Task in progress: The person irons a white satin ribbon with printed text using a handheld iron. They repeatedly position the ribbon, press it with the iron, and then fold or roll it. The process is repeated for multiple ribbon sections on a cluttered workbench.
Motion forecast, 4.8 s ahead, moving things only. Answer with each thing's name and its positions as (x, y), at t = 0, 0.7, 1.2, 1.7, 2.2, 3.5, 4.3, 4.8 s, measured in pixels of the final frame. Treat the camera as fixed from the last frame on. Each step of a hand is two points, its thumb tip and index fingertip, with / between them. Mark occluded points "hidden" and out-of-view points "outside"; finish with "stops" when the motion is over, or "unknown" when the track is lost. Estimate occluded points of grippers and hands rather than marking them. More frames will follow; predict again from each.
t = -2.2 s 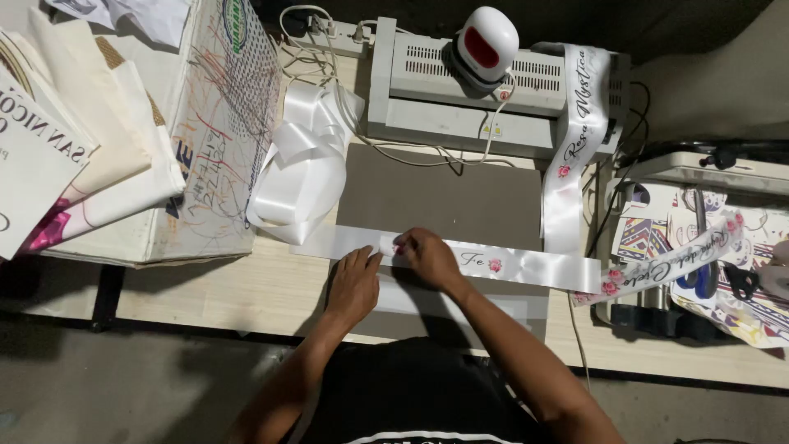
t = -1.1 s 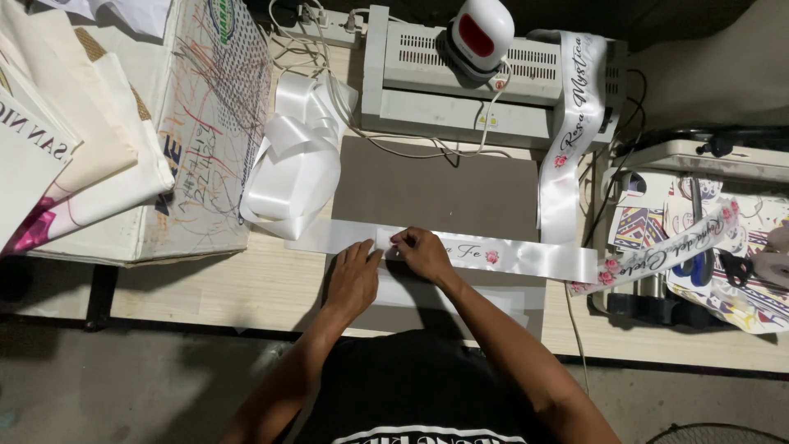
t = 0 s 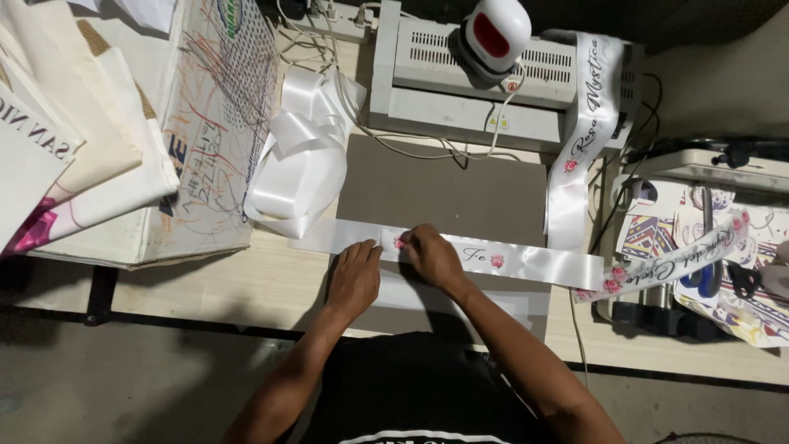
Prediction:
right hand: (406, 247)/(409, 240) (402, 239)/(405, 242) (398, 242)/(406, 241) (390, 252)/(400, 239) (384, 253)/(396, 241) (410, 238)/(412, 244) (412, 239)/(412, 244) (398, 265)/(396, 257)

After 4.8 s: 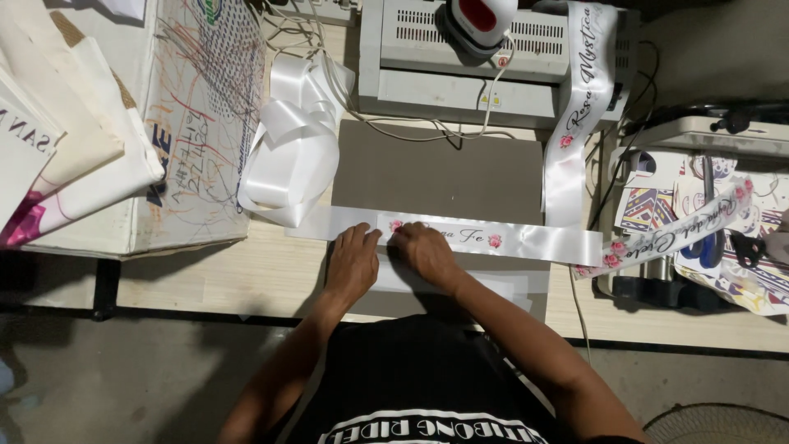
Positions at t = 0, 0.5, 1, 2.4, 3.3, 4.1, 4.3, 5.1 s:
white and red mini iron: (482, 16) (479, 12) (487, 6) (413, 220) (413, 220) (437, 222) (441, 209) (496, 19)
right hand: (398, 248)/(395, 240) (473, 28)/outside outside (383, 229)/(393, 211) (382, 226)/(395, 214) (417, 231)/(428, 218) (429, 210)/(433, 195) outside

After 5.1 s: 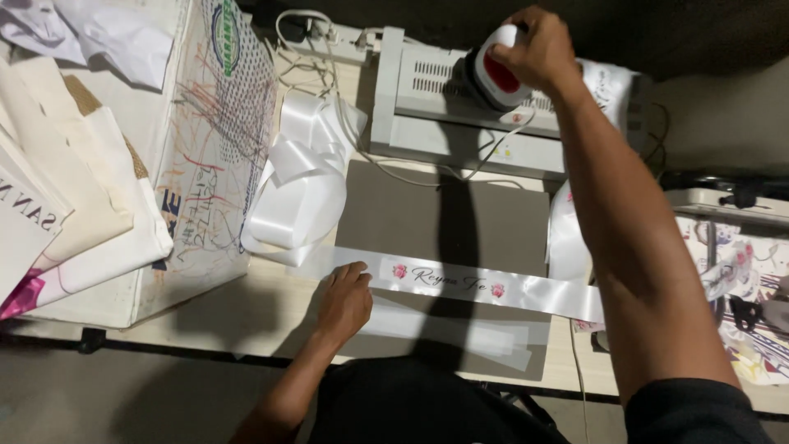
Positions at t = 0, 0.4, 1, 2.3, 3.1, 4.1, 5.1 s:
left hand: (368, 292)/(369, 278) (368, 290)/(369, 277) (412, 261)/(412, 239) (368, 302)/(369, 276) (367, 303)/(365, 276) (382, 294)/(377, 268) (385, 298)/(381, 267)
right hand: (494, 51)/(511, 25) (484, 50)/(498, 18) (425, 267)/(425, 242) (494, 323)/(501, 304) (484, 321)/(499, 304) (450, 303)/(454, 296) (400, 292)/(403, 276)

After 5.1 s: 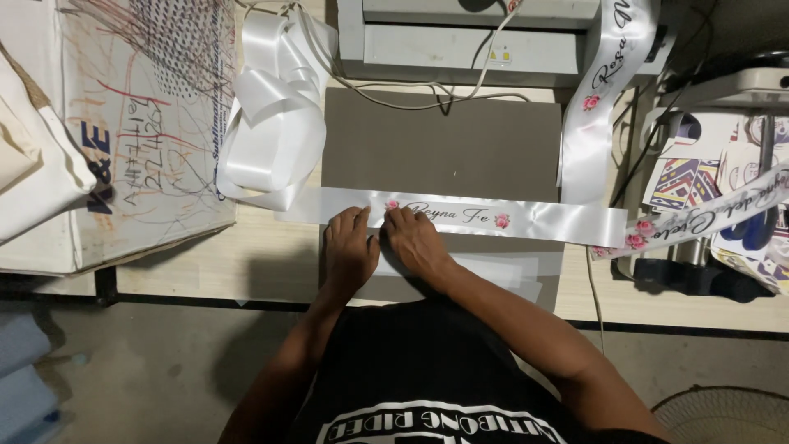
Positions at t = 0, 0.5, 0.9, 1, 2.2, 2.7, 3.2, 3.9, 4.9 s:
white satin ribbon printed "Reyna Fe": (448, 216) (448, 216) (449, 215) (449, 215) (441, 213) (441, 214) (443, 213) (443, 213) (487, 236)
translucent transfer film strip: (448, 216) (448, 216) (449, 215) (449, 215) (426, 197) (514, 200) (537, 264) (439, 265) (461, 282)
left hand: (375, 241)/(367, 208) (373, 238)/(370, 209) (372, 241)/(374, 210) (376, 244)/(377, 213) (375, 245)/(383, 216) (374, 246)/(384, 217) (425, 263)/(423, 223) (388, 269)/(381, 252) (548, 246)/(546, 227)
right hand: (395, 234)/(397, 217) (381, 227)/(389, 212) (384, 214)/(387, 210) (389, 210)/(391, 208) (443, 193)/(441, 195) (567, 193)/(561, 196) (592, 259)/(573, 259) (514, 266)/(521, 256) (578, 241)/(580, 218)

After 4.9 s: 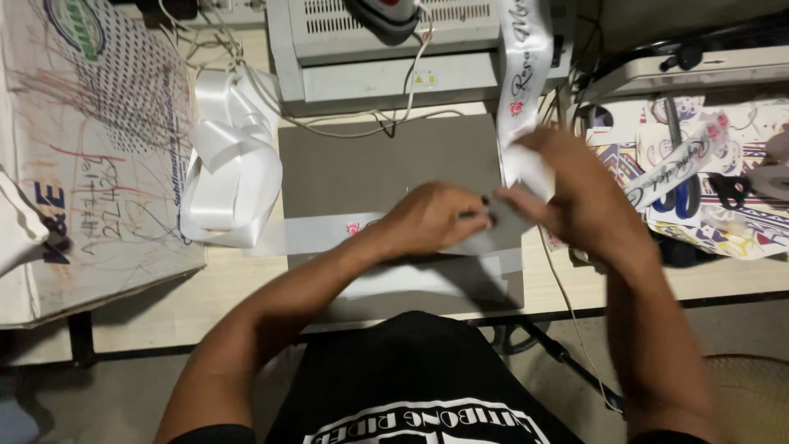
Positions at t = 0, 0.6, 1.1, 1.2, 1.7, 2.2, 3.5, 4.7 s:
white satin ribbon printed "Reyna Fe": (413, 227) (442, 139) (420, 101) (427, 105) (474, 98) (548, 58) (526, 48) (526, 48)
blank white satin ribbon: (233, 191) (233, 191) (233, 191) (233, 191) (233, 191) hidden (266, 172) (379, 291)
left hand: (483, 230)/(480, 214) outside outside outside outside outside (307, 193)/(305, 197) (384, 338)/(389, 260)
right hand: (500, 219)/(495, 198) (454, 238)/(451, 227) (519, 252)/(515, 253) (522, 252)/(518, 255) (528, 256)/(529, 256) (537, 241)/(531, 242) (451, 236)/(458, 220) (459, 255)/(461, 251)

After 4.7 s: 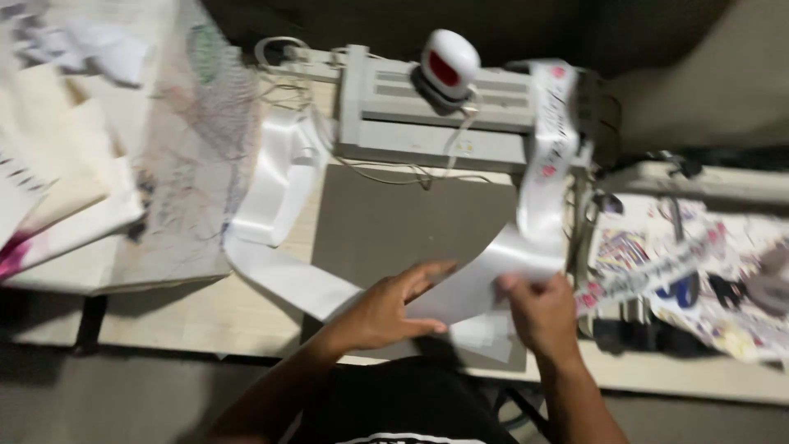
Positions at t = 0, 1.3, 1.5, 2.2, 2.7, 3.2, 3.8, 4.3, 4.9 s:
blank white satin ribbon: (413, 308) (505, 317) (538, 338) (483, 255) (448, 237) (460, 235) stops
left hand: (444, 332)/(455, 268) (419, 326)/(422, 324) (506, 356)/(515, 351) (486, 263)/(497, 214) (372, 192)/(366, 182) (360, 210)/(364, 211) (361, 208)/(364, 212) (359, 207)/(363, 214) (358, 214)/(358, 228)
right hand: (503, 281)/(502, 280) (604, 316)/(578, 306) (552, 315)/(527, 306) (478, 290)/(476, 249) (521, 286)/(520, 278) (555, 248)/(555, 241) (557, 248)/(555, 241) (559, 247)/(556, 240) (561, 241)/(562, 243)

